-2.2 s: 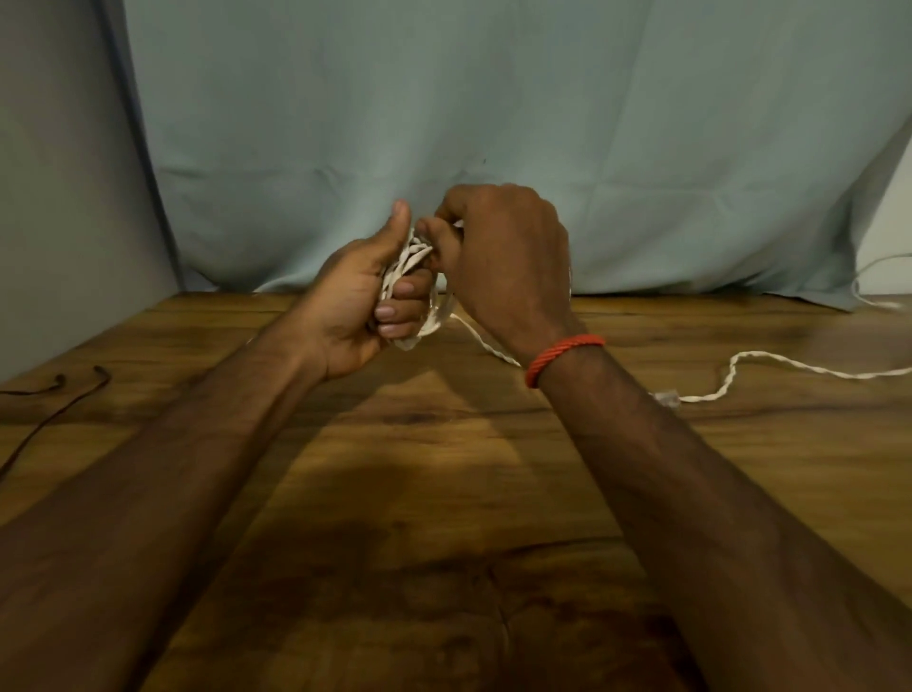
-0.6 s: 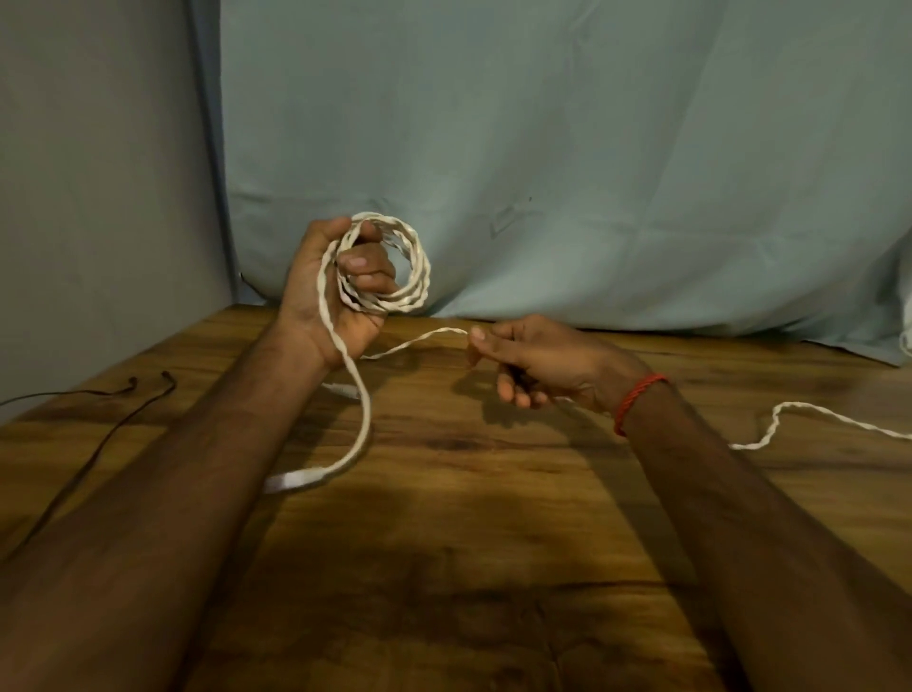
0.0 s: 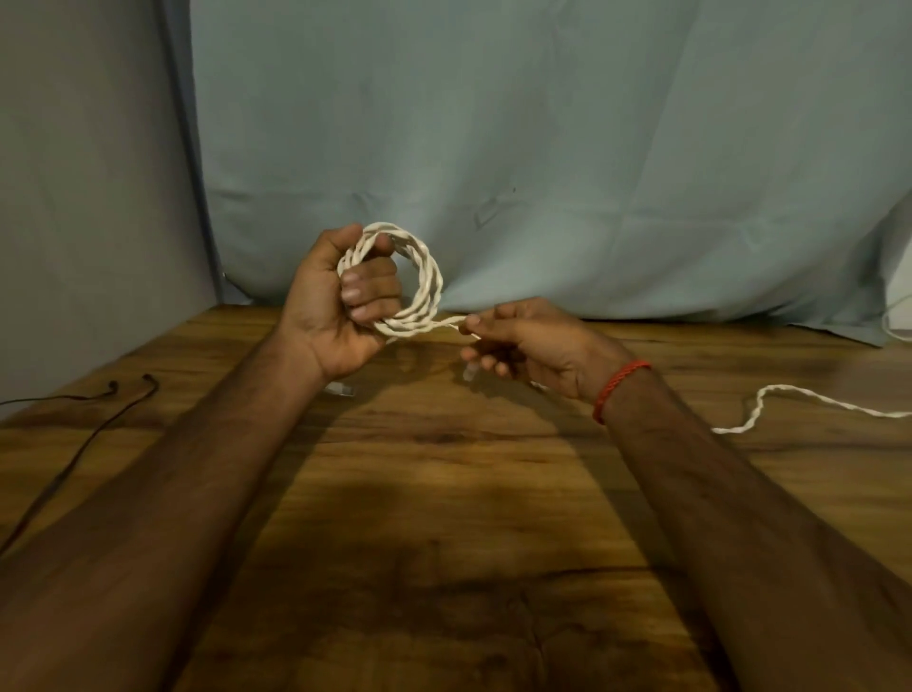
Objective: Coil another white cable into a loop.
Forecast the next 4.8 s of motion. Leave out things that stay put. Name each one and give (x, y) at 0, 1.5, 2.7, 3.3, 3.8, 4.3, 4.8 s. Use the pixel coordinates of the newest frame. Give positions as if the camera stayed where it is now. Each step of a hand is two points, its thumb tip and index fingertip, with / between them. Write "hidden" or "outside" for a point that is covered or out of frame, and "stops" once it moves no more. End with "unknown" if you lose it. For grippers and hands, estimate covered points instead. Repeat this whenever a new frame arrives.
white twisted cable: (396, 281) (424, 312) (430, 331) (428, 322) (442, 307) (428, 307) (418, 304)
left hand: (372, 233)/(387, 249) (363, 214)/(423, 300) (368, 227)/(435, 244) (367, 200)/(449, 252) (417, 238)/(442, 276) (385, 235)/(416, 284) (362, 244)/(410, 277)
right hand: (466, 318)/(463, 334) (444, 266)/(431, 250) (430, 275)/(413, 266) (443, 269)/(434, 255) (452, 248)/(447, 232) (433, 259)/(442, 240) (414, 278)/(418, 263)

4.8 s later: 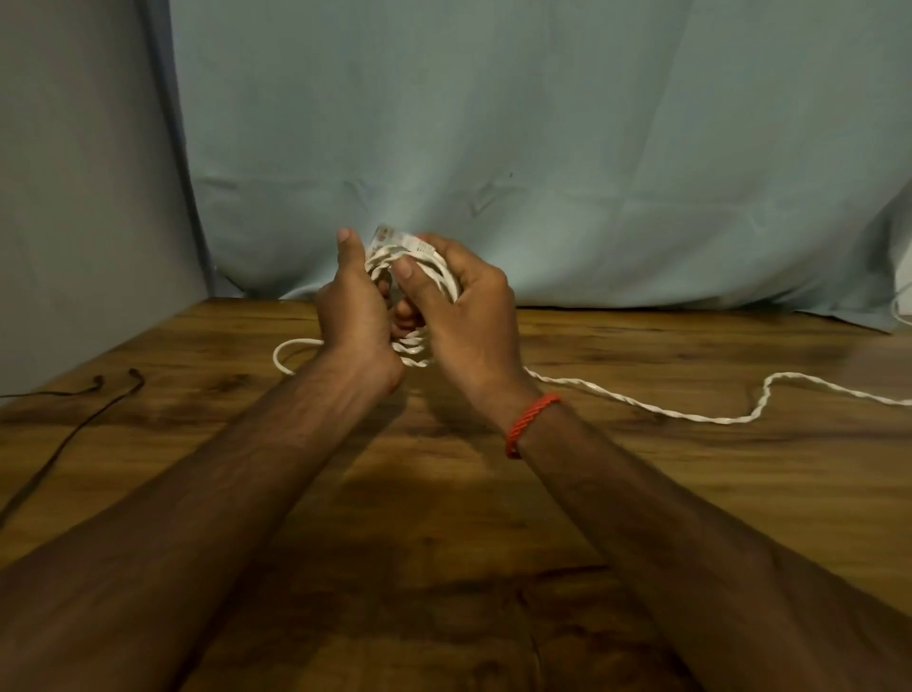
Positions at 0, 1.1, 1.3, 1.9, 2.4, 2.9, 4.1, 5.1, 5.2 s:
white twisted cable: (410, 293) (450, 288) (454, 296) (443, 302) (437, 297) (435, 311) (437, 309) (440, 313) (441, 318)
left hand: (350, 229)/(402, 264) (426, 223)/(440, 284) (436, 240)/(437, 297) (389, 229)/(450, 280) (407, 258)/(444, 280) (410, 277)/(433, 294) (420, 268)/(429, 291) (426, 260)/(443, 290) (415, 213)/(446, 304)
right hand: (404, 265)/(409, 249) (435, 242)/(442, 276) (465, 223)/(447, 274) (475, 227)/(456, 285) (429, 241)/(439, 270) (422, 281)/(416, 257) (434, 268)/(418, 237) (427, 275)/(431, 260) (432, 279)/(433, 262)

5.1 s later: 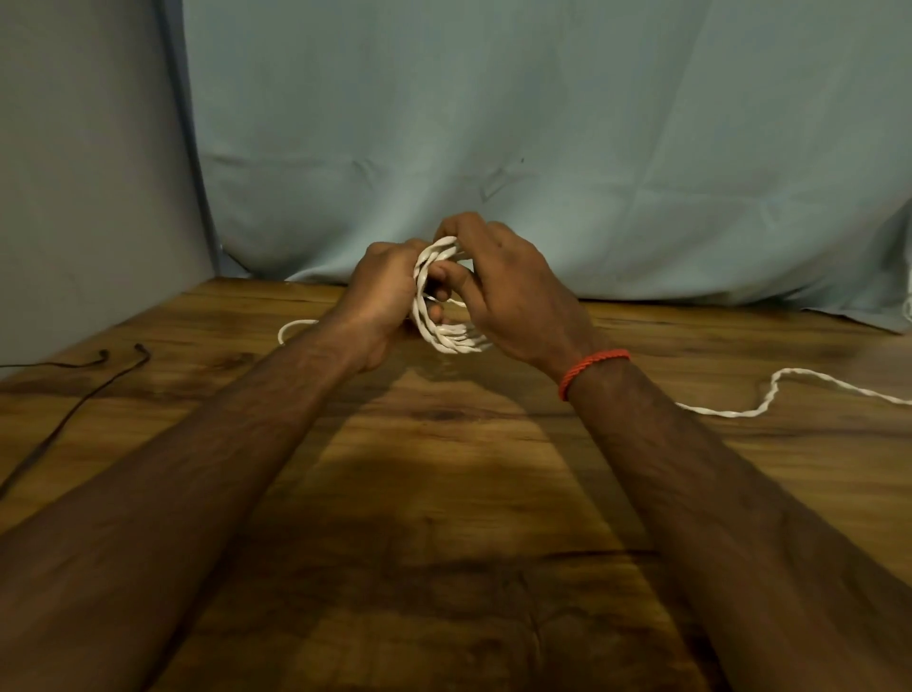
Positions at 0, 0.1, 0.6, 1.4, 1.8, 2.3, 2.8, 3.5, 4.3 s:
white twisted cable: (447, 295) (448, 300) (435, 267) (431, 280) (444, 268) (445, 270) (425, 282) (463, 278) (463, 289)
left hand: (434, 242)/(451, 273) (425, 192)/(453, 286) (391, 195)/(414, 264) (393, 221)/(421, 255) (404, 215)/(455, 243) (415, 213)/(452, 246) (400, 227)/(401, 260) (441, 208)/(462, 277) (427, 216)/(470, 257)
right hand: (436, 256)/(440, 242) (441, 260)/(442, 244) (429, 263)/(450, 245) (448, 265)/(450, 252) (451, 222)/(460, 218) (492, 218)/(472, 228) (431, 228)/(431, 243) (492, 202)/(484, 264) (479, 206)/(467, 280)

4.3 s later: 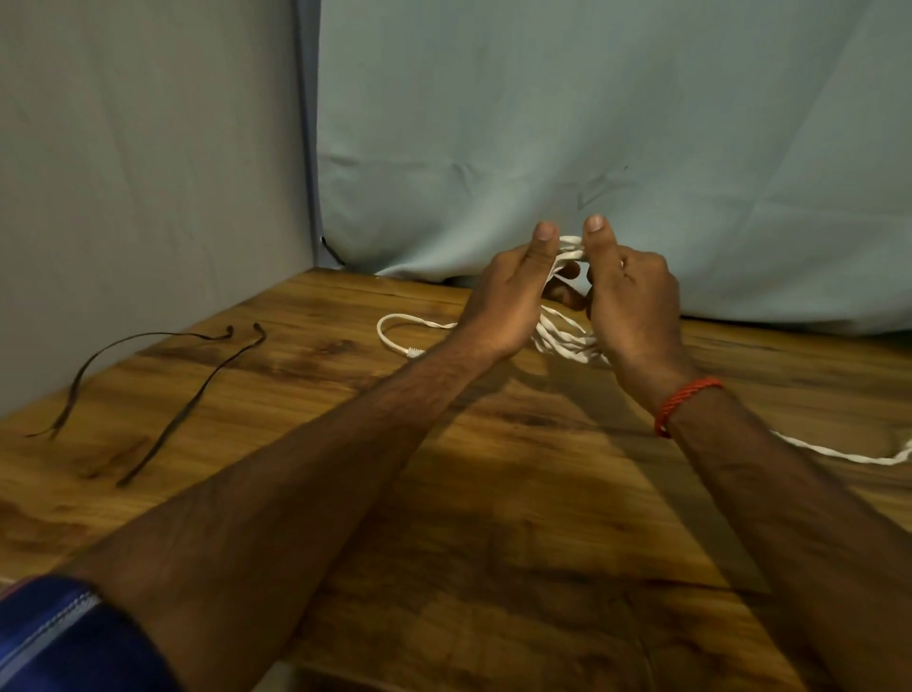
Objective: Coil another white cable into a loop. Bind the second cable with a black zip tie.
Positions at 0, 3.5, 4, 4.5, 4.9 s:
white twisted cable: (569, 297) (514, 284) (536, 303) (537, 292) (562, 294)
black zip tie: (117, 342) (444, 171) (738, 197) (597, 389) (595, 401)
left hand: (542, 221)/(577, 265) (459, 193)/(492, 250) (519, 240)/(522, 276) (498, 260)/(543, 269) (541, 259)/(565, 271)
right hand: (598, 214)/(575, 288) (426, 144)/(428, 151) (761, 137)/(740, 153) (568, 314)/(581, 335) (586, 315)/(607, 338)

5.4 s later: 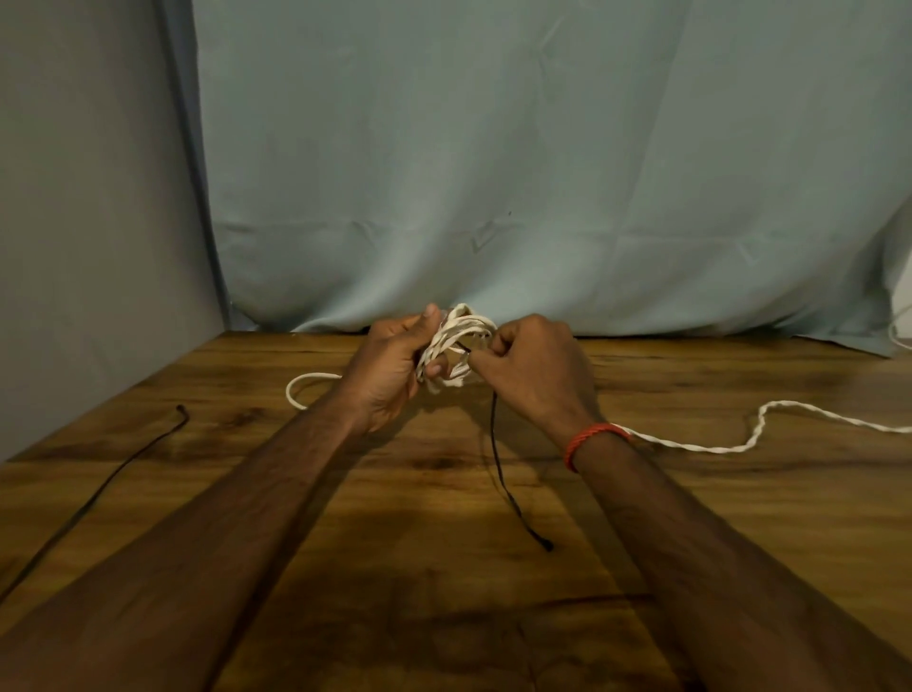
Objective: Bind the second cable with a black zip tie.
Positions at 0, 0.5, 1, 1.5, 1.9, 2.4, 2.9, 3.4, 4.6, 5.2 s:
white twisted cable: (457, 342) (448, 345) (449, 351) (440, 361) (426, 357) (439, 362) (443, 366) (440, 369) (459, 383) (461, 382)
black zip tie: (494, 435) (451, 402) (453, 403) (426, 409) (396, 410) (395, 403) (412, 415) (411, 422) (460, 414) (417, 398)
left hand: (438, 308)/(463, 332) (442, 317)/(468, 322) (445, 322)/(428, 262) (436, 326)/(444, 326) (419, 328)/(425, 328) (439, 321)/(439, 326) (430, 327)/(445, 335) (418, 332)/(432, 338) (446, 323)/(460, 328) (440, 309)/(448, 327)
right hand: (476, 350)/(496, 371) (454, 341)/(452, 348) (451, 345)/(442, 347) (428, 369)/(426, 372) (414, 357)/(415, 357) (442, 319)/(436, 325) (469, 305)/(455, 335) (462, 310)/(454, 288) (456, 314)/(464, 325) (456, 318)/(466, 327)

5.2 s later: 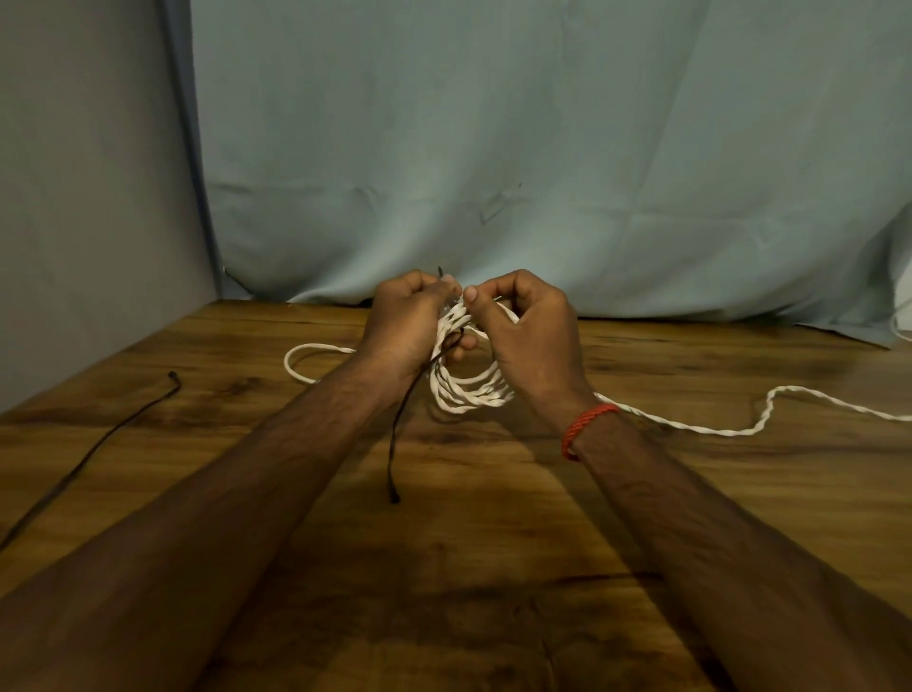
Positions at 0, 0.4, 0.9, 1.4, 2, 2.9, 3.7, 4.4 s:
white twisted cable: (470, 355) (475, 356) (449, 346) (433, 327) (436, 354) (458, 363) stops
black zip tie: (423, 371) (433, 387) (411, 375) (395, 372) (458, 307) (490, 357) (489, 370) (489, 371)
left hand: (451, 279)/(458, 298) (451, 279)/(461, 300) (415, 281)/(426, 298) (396, 287)/(401, 298) (410, 283)/(419, 297) (471, 291)/(473, 279) stops
right hand: (469, 287)/(478, 298) (469, 286)/(477, 296) (461, 316)/(457, 285) (411, 441)/(392, 420) (507, 231)/(515, 216) (500, 279)/(506, 275) (483, 285)/(488, 272) (485, 285)/(488, 267)

